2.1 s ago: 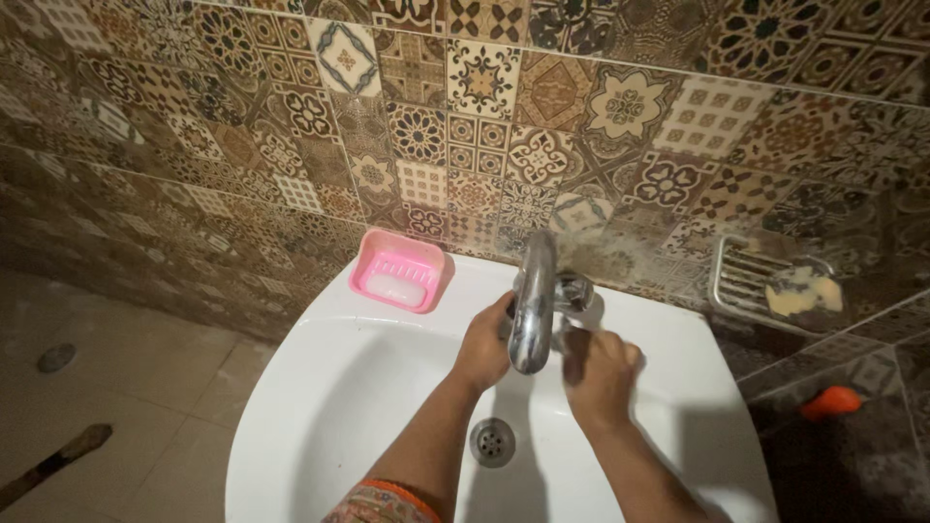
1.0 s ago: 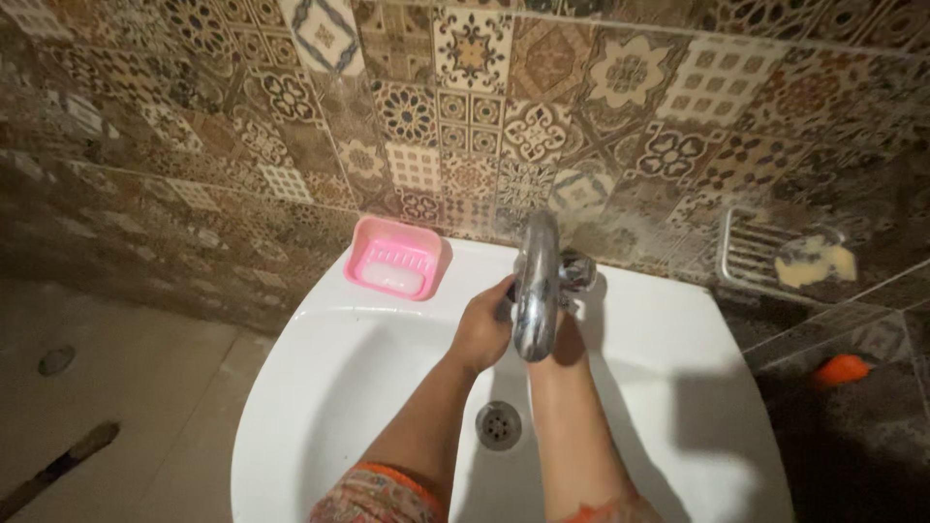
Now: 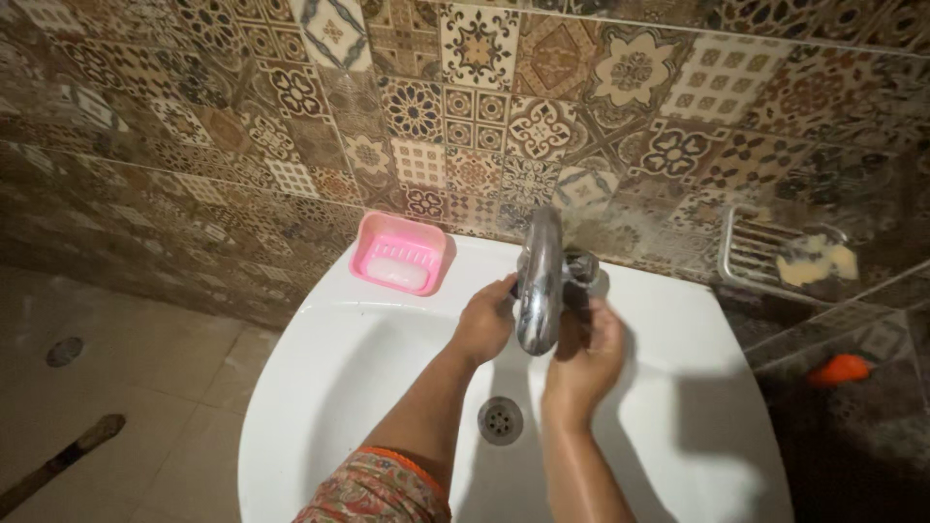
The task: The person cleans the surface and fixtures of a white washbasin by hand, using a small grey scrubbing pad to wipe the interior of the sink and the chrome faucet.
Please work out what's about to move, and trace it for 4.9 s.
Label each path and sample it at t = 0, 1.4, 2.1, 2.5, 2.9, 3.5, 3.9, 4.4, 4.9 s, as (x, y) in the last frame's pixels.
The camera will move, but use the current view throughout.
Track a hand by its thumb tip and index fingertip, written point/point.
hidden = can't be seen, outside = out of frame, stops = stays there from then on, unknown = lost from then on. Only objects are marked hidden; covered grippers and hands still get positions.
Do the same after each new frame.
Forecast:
small grey scrubbing pad: (577, 301) hidden (581, 300) hidden hidden hidden (519, 313) (561, 236) (565, 235)
left hand: (507, 305)/(516, 273) (508, 316)/(516, 276) (505, 312)/(514, 273) (510, 315)/(514, 271) (504, 312)/(517, 274) (494, 377)/(505, 325) (526, 340)/(543, 341) (507, 268)/(554, 306) (508, 258)/(560, 313)
right hand: (596, 315)/(591, 302) (577, 259)/(573, 256) (576, 289)/(560, 298) (563, 306)/(574, 291) (580, 282)/(579, 282) (540, 367)/(540, 358) (554, 324)/(546, 302) (557, 225)/(545, 224) (569, 247)/(564, 196)

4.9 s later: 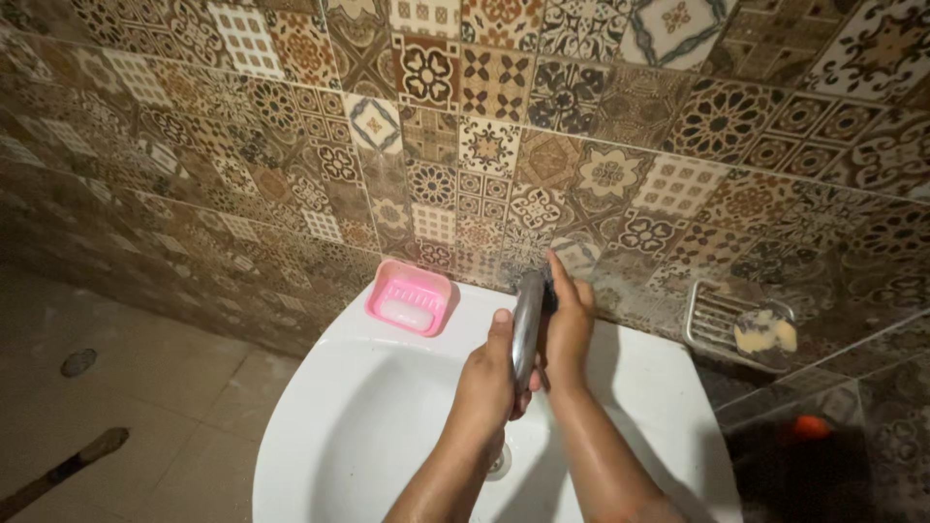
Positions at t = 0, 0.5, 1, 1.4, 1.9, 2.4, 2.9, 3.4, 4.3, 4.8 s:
small grey scrubbing pad: (549, 295) (550, 302) (550, 300) (549, 298) (548, 300) (548, 301) (530, 352) (531, 327) (527, 330) (525, 332)
left hand: (496, 317)/(537, 367) (498, 318)/(534, 371) (500, 317)/(538, 369) (501, 316)/(537, 369) (504, 318)/(541, 369) (501, 321)/(542, 359) (525, 353)/(529, 348) (529, 334)/(519, 328) (502, 292)/(502, 287) (526, 334)/(507, 317)
right hand: (552, 306)/(550, 261) (538, 302)/(533, 297) (521, 307)/(517, 301) (547, 289)/(536, 287) (532, 324)/(540, 304) (542, 312)/(541, 291) (533, 346)/(528, 325) (547, 308)/(541, 305) stops

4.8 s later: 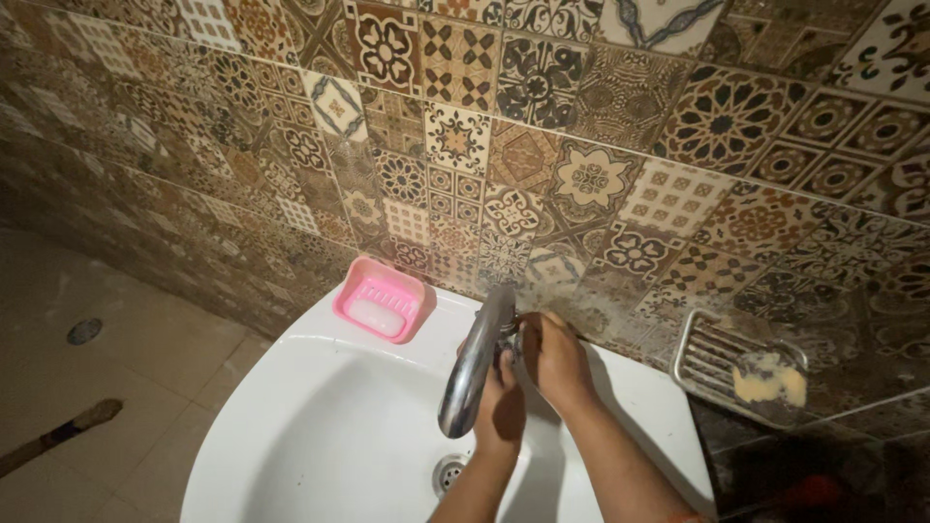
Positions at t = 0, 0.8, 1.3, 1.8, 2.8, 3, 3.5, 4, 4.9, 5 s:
small grey scrubbing pad: (503, 350) hidden hidden (509, 335) (475, 314) hidden hidden hidden hidden hidden
left hand: (504, 353)/(484, 332) (493, 345)/(492, 324) (493, 334)/(483, 311) (498, 334)/(486, 312) (491, 320)/(496, 303) (494, 340)/(489, 311) (496, 309)/(513, 307) (496, 304)/(509, 303) (487, 354)/(490, 342) (496, 363)/(495, 349)

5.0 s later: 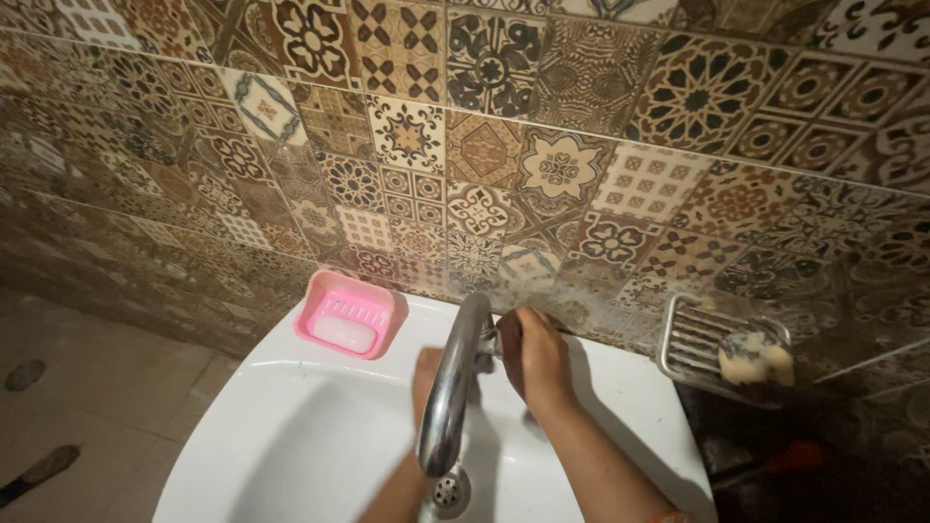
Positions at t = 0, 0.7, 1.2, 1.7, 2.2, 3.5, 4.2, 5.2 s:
small grey scrubbing pad: hidden hidden hidden (491, 374) hidden (501, 382) (510, 321) (512, 340)
left hand: (477, 369)/(475, 355) (466, 350)/(462, 337) (479, 361)/(475, 351) (479, 405)/(488, 364) (467, 344)/(472, 352) (483, 371)/(483, 345) (466, 368)/(479, 343) (472, 360)/(481, 338)
right hand: (508, 323)/(508, 327) (511, 322)/(514, 326) (509, 323)/(516, 325) (494, 376)/(490, 363) (493, 346)/(493, 330) (496, 409)/(497, 382) (509, 339)/(498, 329) (508, 334)/(503, 329)

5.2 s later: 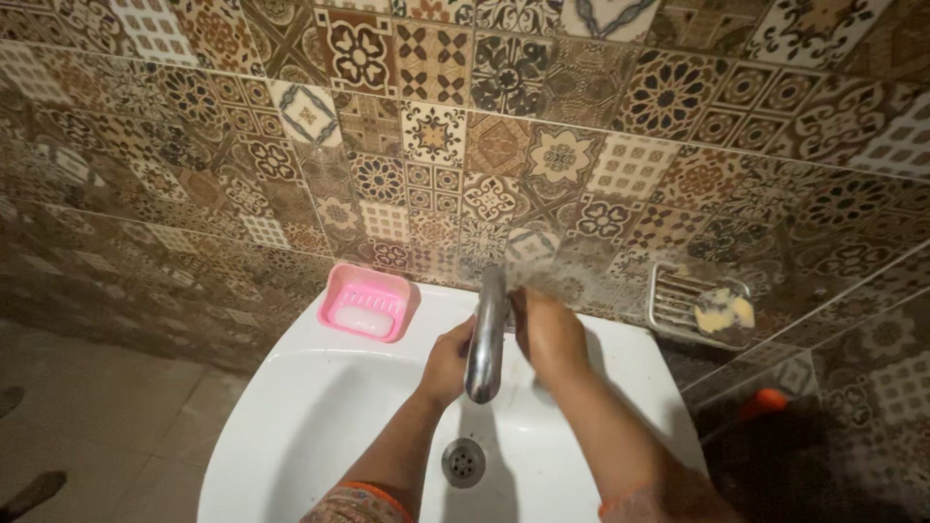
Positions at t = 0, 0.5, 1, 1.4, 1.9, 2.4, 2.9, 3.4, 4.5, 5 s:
small grey scrubbing pad: (523, 317) (525, 324) (525, 315) (525, 306) (514, 306) (514, 288) (518, 268) (504, 262) (504, 275) hidden
left hand: (488, 339)/(492, 321) (472, 353)/(488, 314) (478, 356)/(486, 313) (474, 358)/(484, 315) (492, 352)/(495, 319) (488, 337)/(499, 329) (496, 343)/(498, 325) (494, 344)/(499, 328) (480, 353)/(488, 320) (475, 354)/(487, 315)
right hand: (521, 310)/(516, 308) (544, 359)/(523, 331) (529, 327)/(516, 316) (540, 323)/(535, 306) (528, 292)/(515, 302) (520, 283)/(518, 277) (519, 268)/(512, 262) (511, 260)/(496, 259) (510, 269)/(488, 272) (504, 305)/(482, 300)

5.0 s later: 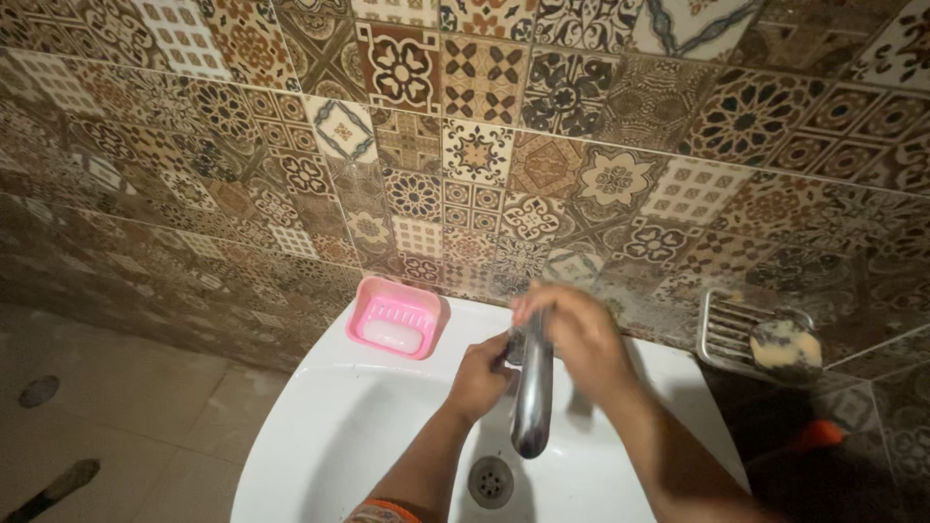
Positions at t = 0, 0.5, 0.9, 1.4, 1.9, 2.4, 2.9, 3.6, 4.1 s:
left hand: (506, 370)/(519, 330) (503, 365)/(516, 331) (525, 371)/(524, 356) (521, 370)/(522, 349) (525, 360)/(527, 347) (517, 370)/(522, 360) (520, 371)/(528, 342) (519, 368)/(525, 362) (499, 382)/(510, 383)
right hand: (547, 331)/(523, 325) (529, 331)/(524, 310) (507, 313)/(526, 294) (498, 330)/(505, 322) (525, 294)/(516, 302) (546, 343)/(547, 337) (544, 361)/(551, 359) (544, 346)/(555, 327) (559, 340)/(544, 343)

